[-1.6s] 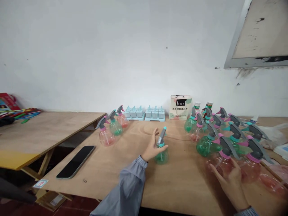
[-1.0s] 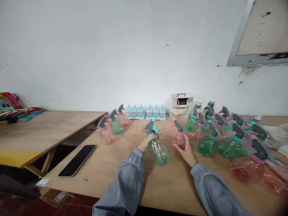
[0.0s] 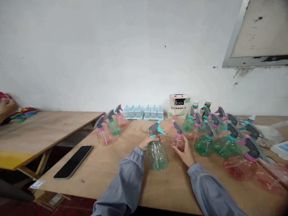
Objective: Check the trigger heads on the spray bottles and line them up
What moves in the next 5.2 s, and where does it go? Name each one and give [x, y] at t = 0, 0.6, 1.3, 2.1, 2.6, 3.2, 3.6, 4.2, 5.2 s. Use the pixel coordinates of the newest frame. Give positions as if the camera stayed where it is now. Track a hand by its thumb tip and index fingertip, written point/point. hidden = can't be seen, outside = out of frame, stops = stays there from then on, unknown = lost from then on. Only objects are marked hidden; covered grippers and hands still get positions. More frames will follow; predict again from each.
green spray bottle: [157, 150] [157, 149] [128, 148] [93, 147] stops
pink spray bottle: [179, 140] [179, 140] [178, 141] [178, 142] [176, 142] [163, 150] [155, 149] [153, 153] [151, 153]
green spray bottle: [205, 142] [205, 142] [205, 142] [205, 142] [205, 142] [205, 142] [200, 141] [183, 144] [182, 145]
right hand: [174, 146]/[182, 135] [174, 146]/[182, 135] [174, 147]/[181, 136] [174, 147]/[181, 136] [173, 149]/[179, 136] [184, 150]/[188, 140] [192, 140]/[206, 136] [179, 146]/[187, 138] [178, 146]/[186, 138]

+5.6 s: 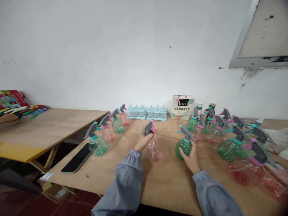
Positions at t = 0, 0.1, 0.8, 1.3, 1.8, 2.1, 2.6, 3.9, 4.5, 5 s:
pink spray bottle: [154, 146] [145, 142] [135, 134] [134, 124] [134, 115] stops
green spray bottle: [184, 146] [184, 146] [184, 146] [183, 147] [179, 147] [170, 148] [159, 146] [156, 149] [157, 154] [158, 153]
pink spray bottle: [199, 131] [199, 131] [199, 131] [199, 131] [199, 131] [199, 131] [200, 132] [184, 141] stops
left hand: [154, 135]/[155, 130] [149, 133]/[150, 124] [140, 139]/[130, 129] unknown
right hand: [180, 147]/[188, 139] [180, 148]/[188, 139] [180, 148]/[188, 139] [179, 149]/[187, 140] [178, 150]/[185, 141] [168, 156]/[174, 142] [192, 135]/[208, 131] [178, 148]/[190, 138] stops

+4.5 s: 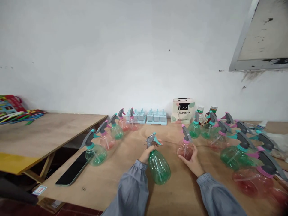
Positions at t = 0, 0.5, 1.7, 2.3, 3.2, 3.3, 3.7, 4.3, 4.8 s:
green spray bottle: [158, 163] [159, 161] [160, 165] [133, 143] [127, 135] [128, 134] [127, 131] stops
left hand: [157, 147]/[159, 142] [157, 147]/[158, 144] [159, 148]/[160, 144] [136, 134]/[135, 133] [130, 138]/[124, 132] [130, 136]/[123, 130] [130, 133]/[123, 128] [130, 133]/[124, 127] [139, 134]/[131, 128]
right hand: [180, 155]/[191, 143] [180, 155]/[191, 144] [180, 154]/[190, 144] [180, 154]/[190, 144] [180, 155]/[189, 145] [180, 155]/[189, 145] [180, 155]/[188, 145] [180, 155]/[188, 146] [175, 159]/[185, 149]

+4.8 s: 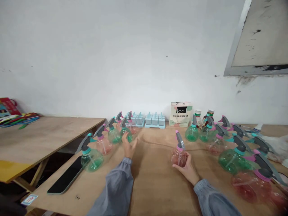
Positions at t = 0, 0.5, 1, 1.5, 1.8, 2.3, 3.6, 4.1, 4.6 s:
pink spray bottle: [179, 154] [164, 163] [157, 162] [159, 168] [158, 167] [159, 167] [119, 151] [117, 147] [117, 143]
green spray bottle: [192, 131] [192, 131] [189, 134] [185, 155] stops
left hand: [137, 138]/[129, 132] [168, 156]/[159, 140] [160, 149]/[158, 145] [159, 152]/[161, 146] [159, 153]/[160, 149] [161, 155]/[163, 146] [123, 142]/[121, 140] [122, 149]/[114, 143] [120, 144]/[115, 138]
right hand: [174, 163]/[183, 153] [185, 143]/[193, 137] [184, 137]/[195, 133] [181, 162]/[189, 151] stops

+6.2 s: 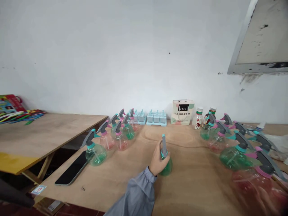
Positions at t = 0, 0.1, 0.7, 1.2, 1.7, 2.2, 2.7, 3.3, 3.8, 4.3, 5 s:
green spray bottle: [166, 161] [166, 161] [160, 160] [159, 161] [160, 162] [159, 163] [160, 164] [161, 163] [161, 163] [154, 162] [111, 156]
pink spray bottle: [255, 181] [243, 175] [205, 158] [184, 149] [186, 152] stops
left hand: [170, 153]/[164, 140] [169, 154]/[164, 140] [163, 151]/[160, 137] [163, 148]/[159, 138] [162, 149]/[160, 140] [159, 147]/[159, 140] [160, 147]/[158, 142] [161, 147]/[159, 143] [162, 148]/[161, 143] [160, 149]/[157, 140] [113, 143]/[110, 142]

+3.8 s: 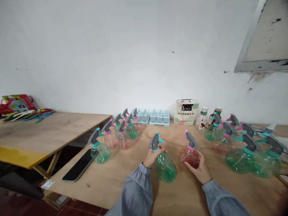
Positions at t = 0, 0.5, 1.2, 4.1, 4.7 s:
green spray bottle: [164, 163] [156, 161] [115, 154] [114, 150] [114, 150]
pink spray bottle: [189, 154] [190, 154] [189, 153] [158, 153] [161, 153]
green spray bottle: [242, 158] [242, 158] [242, 158] [190, 152] [189, 151]
left hand: [165, 148]/[164, 143] [163, 148]/[160, 139] [116, 142]/[114, 140] [162, 140]/[161, 133] [160, 139]/[158, 138]

